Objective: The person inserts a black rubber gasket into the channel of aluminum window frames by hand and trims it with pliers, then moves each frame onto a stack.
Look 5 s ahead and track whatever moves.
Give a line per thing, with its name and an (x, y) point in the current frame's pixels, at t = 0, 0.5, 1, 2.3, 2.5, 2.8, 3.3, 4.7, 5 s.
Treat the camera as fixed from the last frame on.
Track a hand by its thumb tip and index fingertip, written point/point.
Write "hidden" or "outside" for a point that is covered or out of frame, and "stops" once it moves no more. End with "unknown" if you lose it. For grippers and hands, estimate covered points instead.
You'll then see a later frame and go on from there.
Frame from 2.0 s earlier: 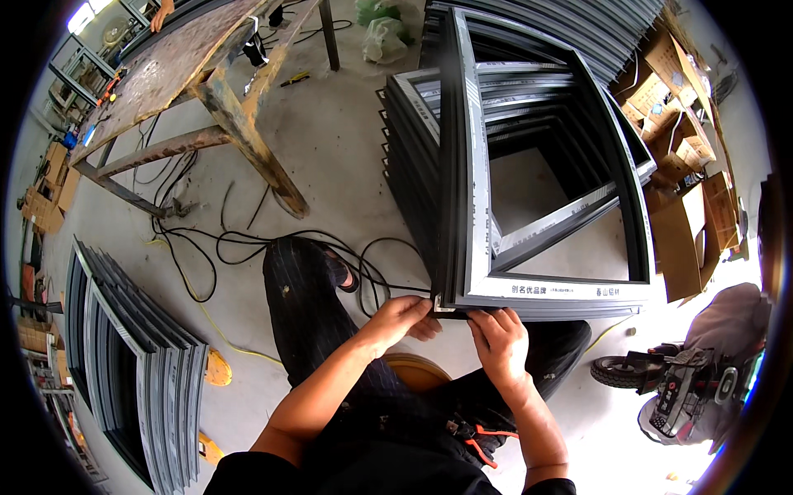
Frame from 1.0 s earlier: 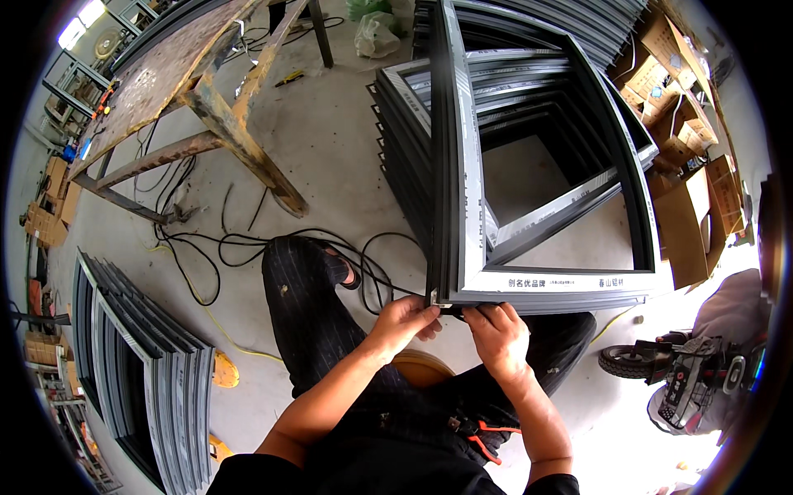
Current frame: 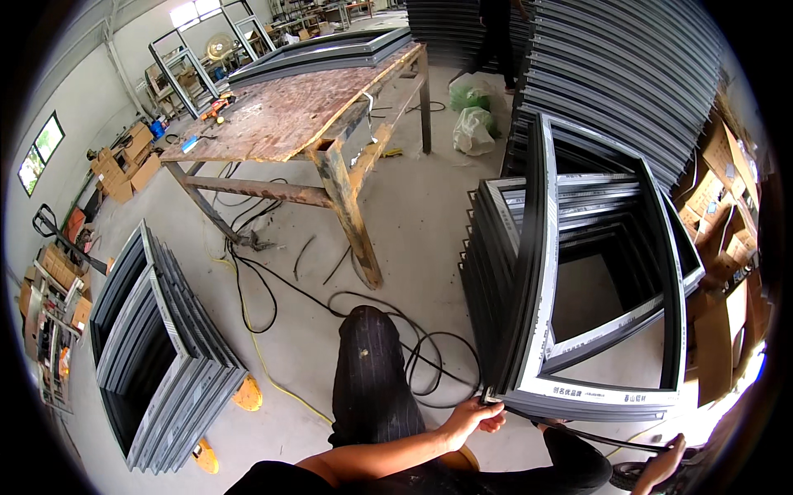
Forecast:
gray aluminum window frame: (595, 275) (602, 278) (565, 272) (560, 280) stops
long black rubber gasket: (576, 432) (552, 435) (487, 384) (550, 444) (544, 447) (530, 453) (531, 449) (534, 459) (543, 450)
left hand: (500, 405)/(500, 410) (482, 397)/(488, 403) (414, 246)/(420, 252) (434, 259)/(439, 267) (435, 263)/(440, 270) (436, 270)/(443, 280) (434, 267)/(439, 273) (445, 282)/(448, 292) (454, 298)/(455, 305)
right hand: (671, 445)/(680, 435) (638, 396)/(641, 393) (515, 416)/(517, 402) (559, 465)/(560, 454) (553, 466)/(552, 459) (550, 473)/(538, 478) (542, 473)/(546, 471) (544, 474)/(540, 477) (551, 463)/(553, 464)

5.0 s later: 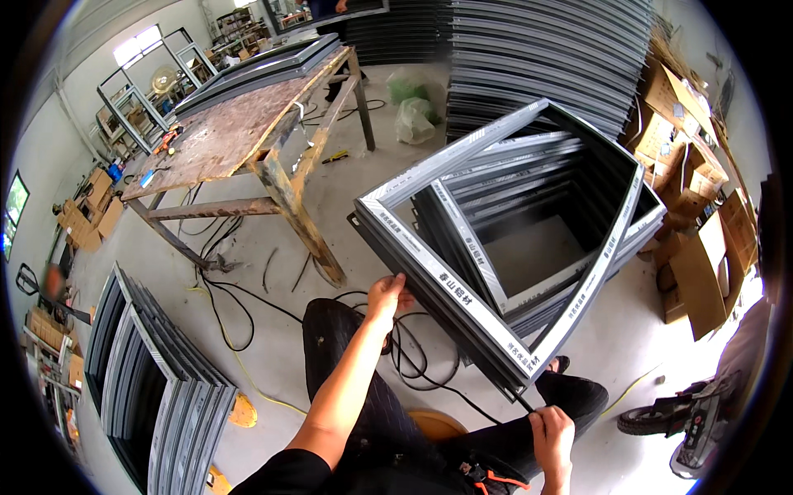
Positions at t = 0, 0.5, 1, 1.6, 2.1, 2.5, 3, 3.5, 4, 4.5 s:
gray aluminum window frame: (503, 241) (498, 235) (499, 237) (493, 238) (497, 244) (495, 241) (495, 243) (500, 246) (505, 236) (513, 226)
long black rubber gasket: (524, 406) (521, 402) (521, 402) (520, 403) (511, 404) (510, 400) (513, 405) (510, 407) (396, 373) (394, 361)
left hand: (404, 274)/(409, 282) (419, 292)/(424, 303) (452, 330)/(455, 338) (365, 233)/(369, 246) (466, 354)/(466, 366) (480, 368)/(476, 376) (438, 322)/(441, 337) (436, 318)/(448, 317) (382, 256)/(394, 263) (384, 304)/(406, 305)
right hand: (535, 417)/(538, 418) (531, 413)/(535, 413) (529, 411)/(533, 414) (527, 413)/(532, 414) (525, 418)/(524, 420) (523, 414)/(524, 418) (524, 414)/(527, 417) (541, 311)/(555, 314) (461, 289)/(479, 305) (474, 324)/(476, 310)

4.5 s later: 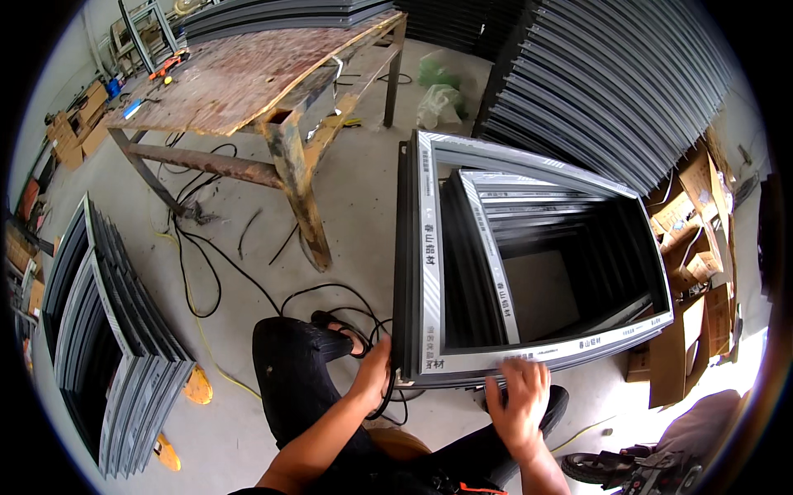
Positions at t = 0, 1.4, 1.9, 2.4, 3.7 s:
long black rubber gasket: (387, 396) (389, 403) (389, 410) (385, 409) (390, 429)
orange-handled pliers: (471, 489) (448, 466) (425, 420) (421, 418) outside
left hand: (386, 332)/(409, 334) (396, 411)/(403, 416) (396, 415)/(396, 414) (395, 415)/(391, 414) (394, 415)/(401, 416)
right hand: (491, 386)/(498, 374) (447, 474)/(444, 453) (432, 441)/(430, 420) (433, 436)/(426, 413) outside/(460, 493)

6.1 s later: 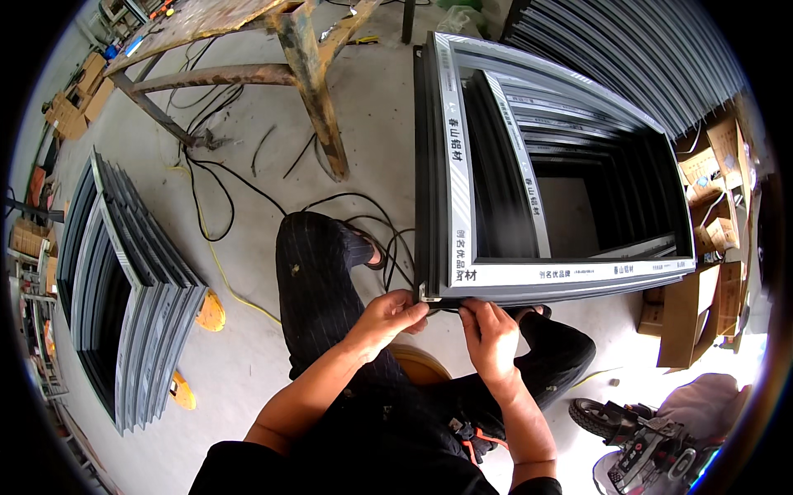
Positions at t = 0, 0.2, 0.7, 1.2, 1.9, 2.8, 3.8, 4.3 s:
gray aluminum window frame: (551, 176) (551, 177) (551, 177) (553, 181) (523, 151) (537, 149) (520, 156) (518, 151)
long black rubber gasket: (444, 308) (446, 308) (448, 308) (526, 308) (443, 201) (602, 256) (530, 250) (538, 259)
left hand: (427, 307)/(426, 312) (430, 304)/(430, 310) (432, 300)/(442, 309) (431, 304)/(440, 310) (339, 131)/(342, 142) (346, 113)/(347, 128) (377, 137)/(377, 147) (416, 159)/(415, 172)
right hand: (466, 311)/(471, 307) (465, 311)/(470, 307) (467, 313)/(473, 305) (625, 290)/(634, 274) (531, 237)/(544, 186) (662, 308)/(667, 304) (623, 307)/(624, 313) (612, 322)/(616, 321)

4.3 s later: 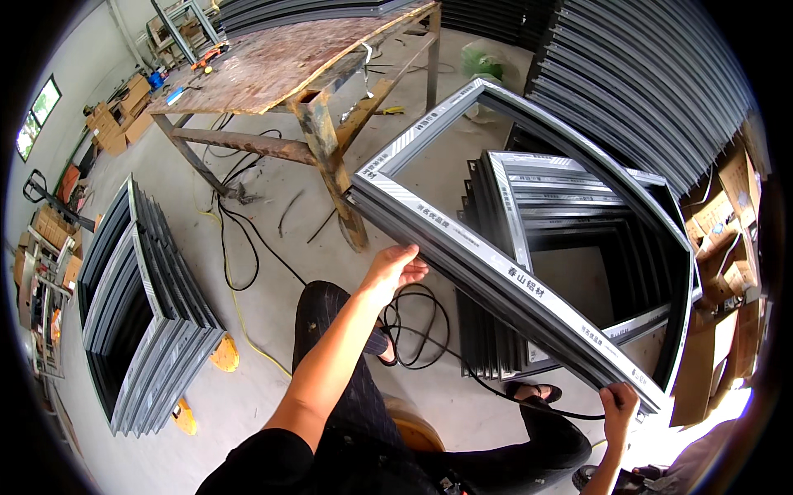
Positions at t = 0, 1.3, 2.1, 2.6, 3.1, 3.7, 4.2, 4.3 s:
gray aluminum window frame: (527, 229) (538, 232) (548, 241) (549, 237) (559, 209) (554, 199) (541, 194) (547, 197)
long black rubber gasket: (527, 340) (530, 340) (548, 355) (552, 345) (439, 351) (424, 372) (371, 358) (383, 358)
left hand: (417, 245)/(417, 256) (431, 262)/(431, 273) (501, 314)/(497, 327) (448, 270)/(445, 282) (469, 192)/(471, 204) (461, 410)/(467, 383) (403, 335)/(406, 337) (408, 333)/(407, 337)
right hand: (604, 396)/(608, 396) (597, 389)/(599, 392) (591, 387)/(595, 389) (638, 387)/(645, 374) (592, 371)/(602, 370) (556, 389)/(544, 394) (628, 384)/(614, 362) (628, 378)/(614, 352)

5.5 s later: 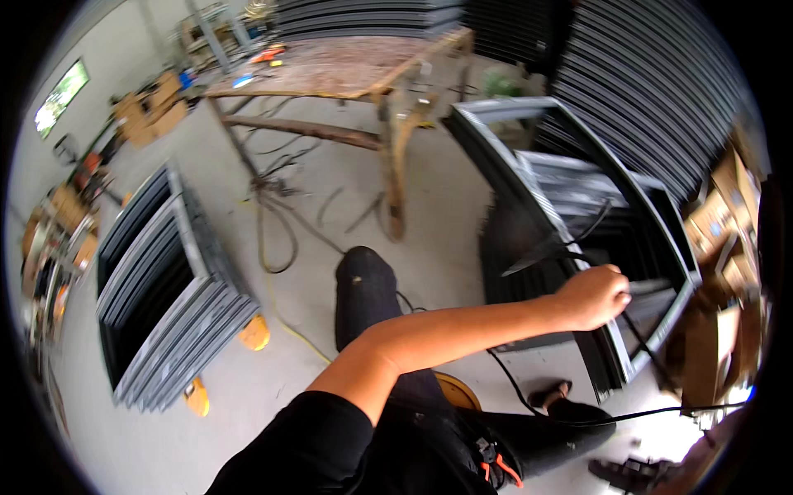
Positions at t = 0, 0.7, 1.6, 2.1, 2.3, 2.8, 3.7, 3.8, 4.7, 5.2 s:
long black rubber gasket: (638, 337) (583, 377) (576, 381) (525, 318) (535, 320) (582, 343) (585, 357) (584, 360) (574, 349) (578, 345)
left hand: (622, 293)/(612, 296) (537, 468)/(537, 455) (520, 274)/(517, 279) (533, 285)/(543, 294) (544, 279)/(555, 290) (494, 204)/(493, 213) (500, 210)/(499, 220) (503, 215)/(501, 226) (531, 259)/(525, 271) (530, 260)/(523, 271)
right hand: (730, 388)/(730, 377) (593, 359)/(558, 360) (628, 468)/(619, 470) (545, 401)/(575, 374) (502, 360)/(533, 334) (617, 420)/(625, 410) (620, 419)/(611, 422) (613, 419)/(608, 420) (606, 413)/(606, 413) (617, 410)/(624, 402)

